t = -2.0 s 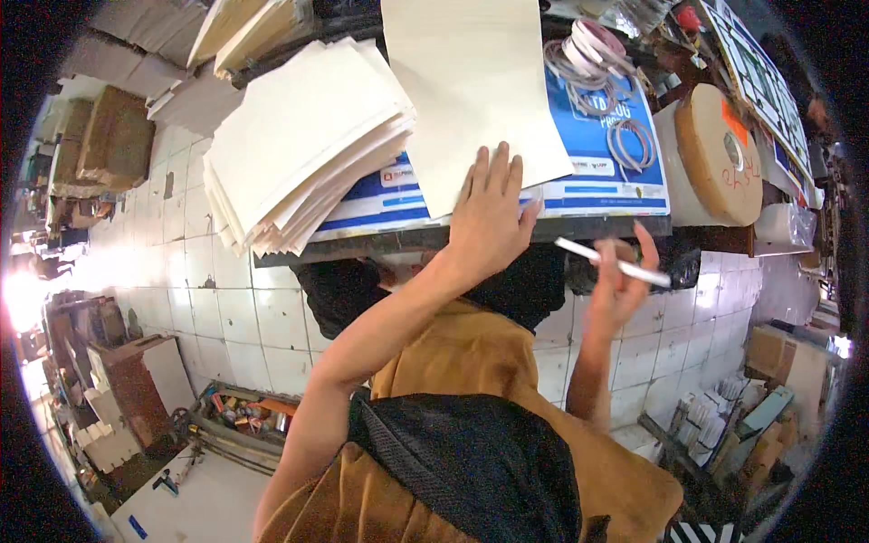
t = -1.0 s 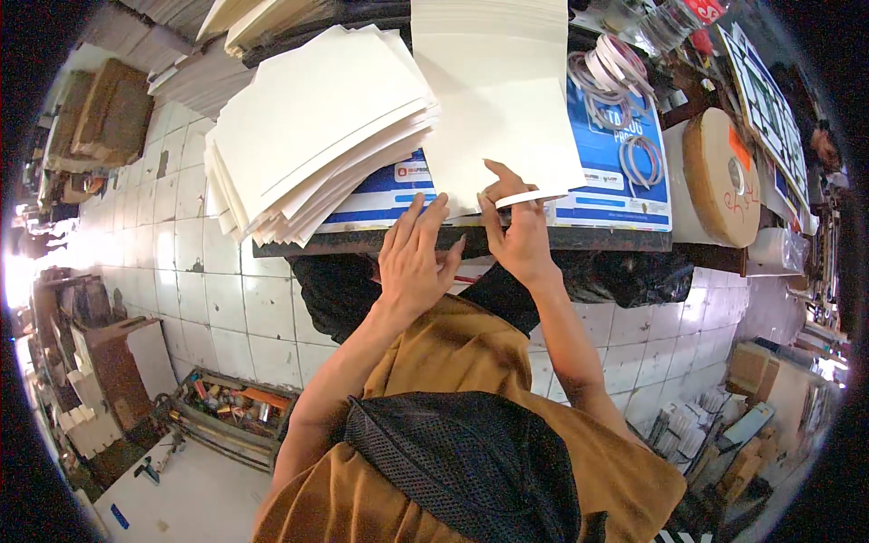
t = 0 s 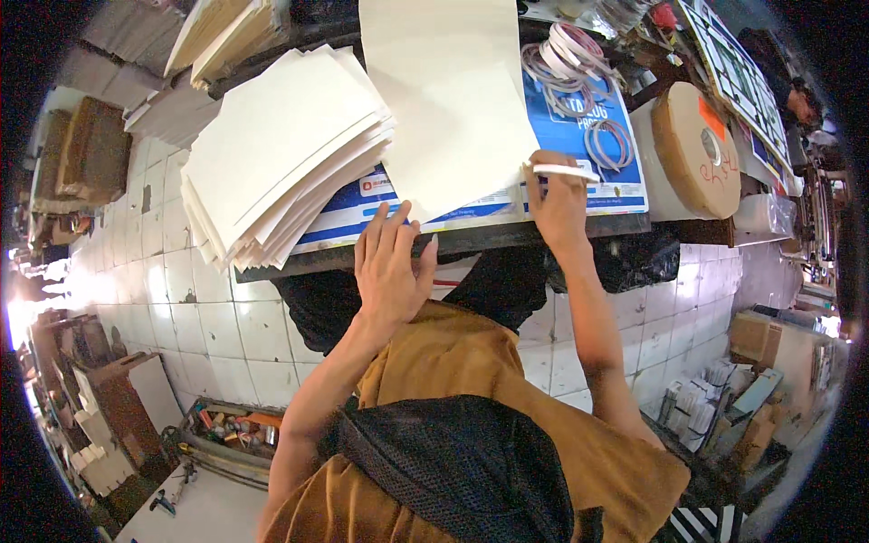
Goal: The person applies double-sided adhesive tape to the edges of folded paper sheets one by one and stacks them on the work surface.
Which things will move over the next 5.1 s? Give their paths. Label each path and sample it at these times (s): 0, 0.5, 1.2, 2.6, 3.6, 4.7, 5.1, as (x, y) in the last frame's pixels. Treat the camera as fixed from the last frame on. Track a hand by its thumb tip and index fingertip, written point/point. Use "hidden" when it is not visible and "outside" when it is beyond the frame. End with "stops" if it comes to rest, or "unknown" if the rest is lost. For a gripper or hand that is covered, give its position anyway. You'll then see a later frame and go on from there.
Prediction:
white double-sided tape roll: (565, 171) (605, 240) (664, 309) (476, 202) (588, 173) (599, 246) (581, 304)
cream folded paper sheet: (455, 145) (442, 176) (473, 204) (283, 130) stops
cream folded paper sheet: hidden (459, 88) (459, 88) (449, 149) (455, 146) (454, 158) (456, 159)
left hand: (429, 243)/(419, 222) (501, 226)/(481, 190) (465, 259)/(497, 216) (405, 259)/(367, 221) (436, 263)/(411, 220) (502, 226)/(493, 181) (513, 231)/(494, 184)
right hand: (527, 176)/(532, 163) (574, 226)/(579, 217) (652, 280)/(659, 279) (426, 206)/(428, 177) (550, 166)/(567, 146) (569, 237)/(573, 231) (539, 283)/(547, 280)

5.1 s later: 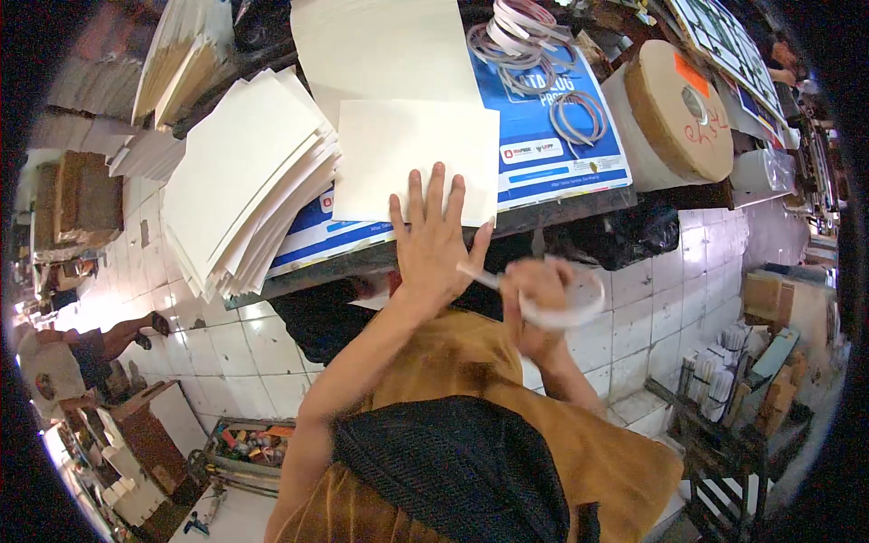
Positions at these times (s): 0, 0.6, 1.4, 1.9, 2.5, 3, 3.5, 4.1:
white double-sided tape roll: (562, 295) (624, 289) (579, 247) (451, 225) (539, 199) (583, 177) (569, 199) (559, 231)
cream folded paper sheet: (415, 159) (180, 101) (238, 165) stops
cream folded paper sheet: (394, 65) (394, 65) (418, 165) (416, 169) (420, 169) (425, 167) (415, 160) (408, 163)
left hand: (483, 225)/(456, 178) (227, 209)/(215, 164) (454, 240)/(410, 187) (397, 273)/(357, 238) (400, 271)/(382, 251) (396, 271)/(377, 251) (393, 253)/(359, 219) (493, 218)/(470, 171)
right hand: (514, 277)/(522, 273) (593, 264)/(621, 254) (535, 232)/(560, 204) (407, 229)/(397, 196) (502, 196)/(506, 169) (541, 173)/(547, 156) (529, 197)/(534, 181) (521, 226)/(529, 212)

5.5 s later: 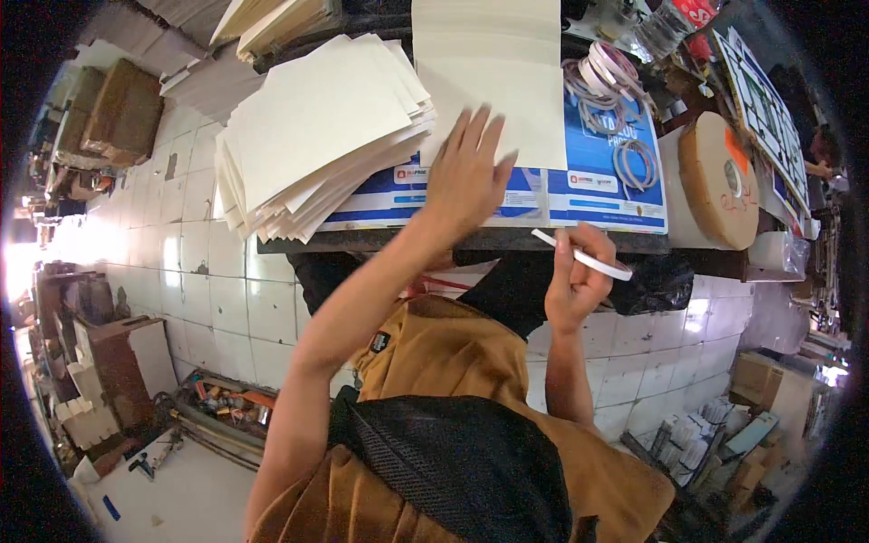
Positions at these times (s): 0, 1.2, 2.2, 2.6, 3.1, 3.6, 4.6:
white double-sided tape roll: (599, 265) (489, 234) (600, 232) (593, 237) (607, 268) (627, 315) (638, 314)
cream folded paper sheet: (492, 119) (490, 180) (487, 179) (485, 177) (475, 184) (474, 183) (317, 115)
left hand: (512, 158)/(498, 118) (423, 288)/(406, 248) (448, 289)/(442, 246) (443, 280)/(431, 233) (524, 245)/(516, 198) (533, 255)/(520, 203) (514, 164)/(502, 117)
right hand: (560, 243)/(577, 228) (443, 236)/(443, 209) (565, 219)/(572, 210) (555, 226)/(562, 215) (575, 253)/(584, 239) (590, 293)/(594, 290) (612, 290)/(630, 282)

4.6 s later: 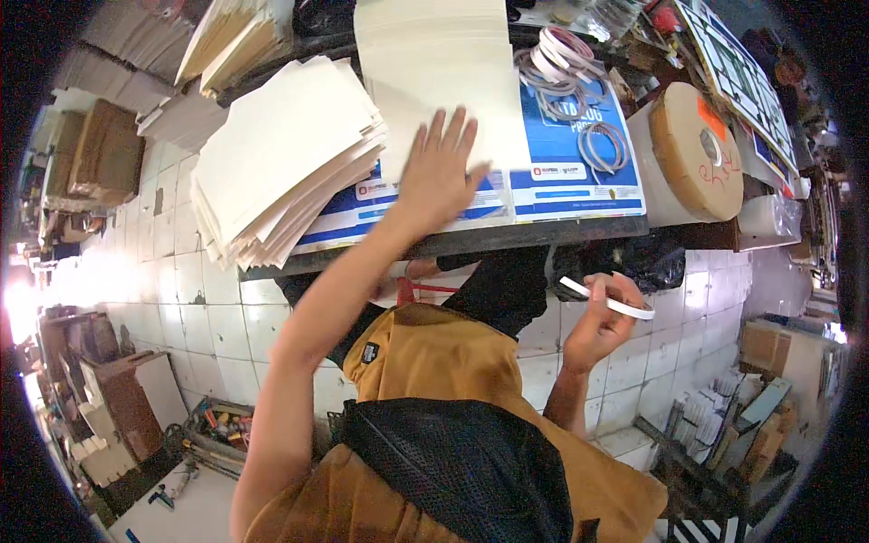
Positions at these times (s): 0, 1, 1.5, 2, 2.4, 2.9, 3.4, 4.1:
white double-sided tape roll: (623, 305) (470, 225) (579, 213) (568, 221) (545, 237) (596, 247) (637, 315) (641, 307)
cream folded paper sheet: (451, 119) (463, 172) (464, 175) (463, 175) (459, 170) (459, 180) (460, 185) (282, 137)
left hand: (482, 164)/(465, 118) (421, 275)/(398, 236) (425, 273)/(410, 241) (422, 274)/(407, 244) (472, 235)/(468, 189) (525, 230)/(494, 188) (528, 245)/(493, 198) (433, 92)/(418, 57)
right hand: (594, 283)/(612, 273) (430, 230)/(427, 209) (535, 207)/(545, 195) (531, 211)/(537, 196) (512, 228)/(517, 212) (559, 229)/(583, 206) (603, 277)/(618, 273) (621, 280)/(646, 265)

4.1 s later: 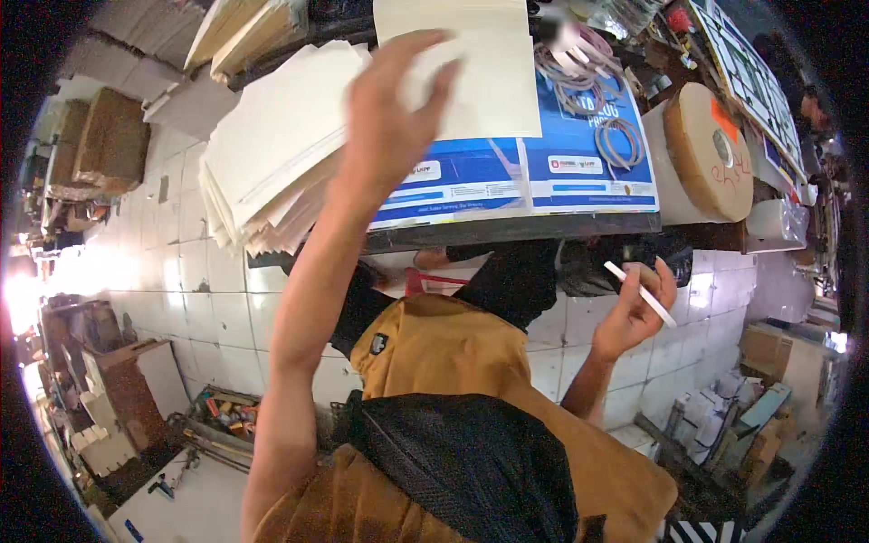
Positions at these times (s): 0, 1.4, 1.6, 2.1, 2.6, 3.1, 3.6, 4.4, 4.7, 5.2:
white double-sided tape roll: (652, 300) (561, 228) (609, 219) (476, 232) (608, 203) (591, 214) (576, 228) (680, 301) (659, 298) (631, 277)
cream folded paper sheet: (472, 87) (476, 171) (472, 173) (472, 172) (474, 173) (472, 175) (469, 157) (493, 198) (329, 84) (303, 124)
cream folded paper sheet: hidden hidden hidden hidden hidden hidden (469, 79) (469, 79) (469, 79) (464, 125)
left hand: (451, 80)/(436, 45) (440, 280)/(416, 239) (438, 283)/(403, 242) (437, 292)/(403, 245) (449, 283)/(426, 240) (449, 282)/(435, 241) (511, 224)/(507, 180) (494, 256)/(526, 214) (363, 132)/(371, 70) (506, 156)/(501, 117)
right hand: (633, 272)/(657, 258) (513, 207)/(528, 187) (554, 198)/(572, 178) (428, 231)/(428, 202) (566, 196)/(581, 175) (554, 206)/(560, 197) (540, 226)/(545, 218) (652, 275)/(658, 273) (633, 276)/(637, 273) (607, 256)/(626, 236)

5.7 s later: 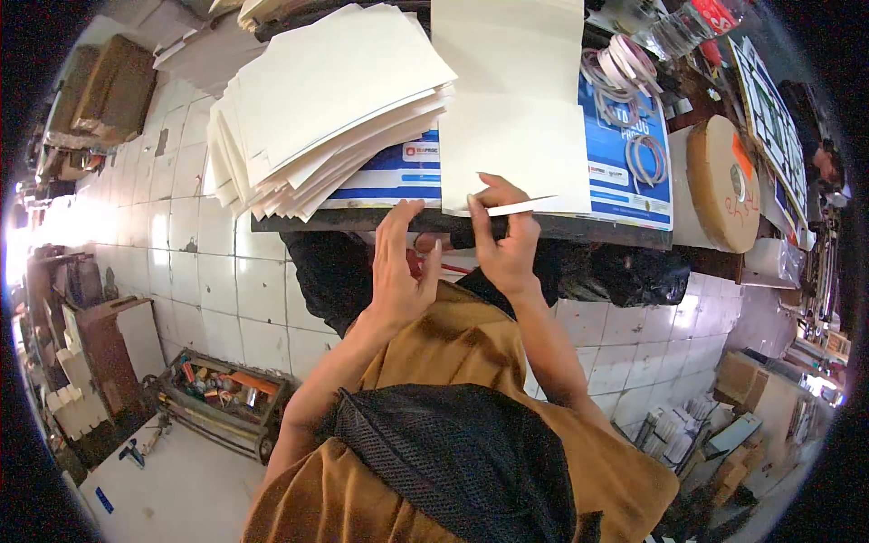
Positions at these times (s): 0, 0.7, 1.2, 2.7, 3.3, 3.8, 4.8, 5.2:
white double-sided tape roll: (521, 206) (561, 216) (623, 226) (615, 298) (663, 321) (639, 300) (639, 271) (630, 266)
cream folded paper sheet: (515, 156) (515, 155) (514, 155) (518, 151) (516, 155) (411, 14) (366, 76) (366, 76)
cream folded paper sheet: hidden hidden hidden (512, 57) (512, 57) (512, 57) (522, 92) (519, 110)
left hand: (434, 245)/(416, 202) (455, 255)/(447, 209) (455, 252)/(445, 209) (560, 232)/(549, 183) (552, 238)/(549, 188) (399, 79)/(421, 28) (502, 157)/(512, 115) (570, 235)/(552, 238)
right hand: (477, 203)/(482, 187) (524, 201)/(544, 178) (590, 203)/(606, 188) (580, 266)/(596, 248) (664, 316)/(690, 300) (643, 284)/(674, 271) (630, 246)/(673, 234) (610, 244)/(659, 225)

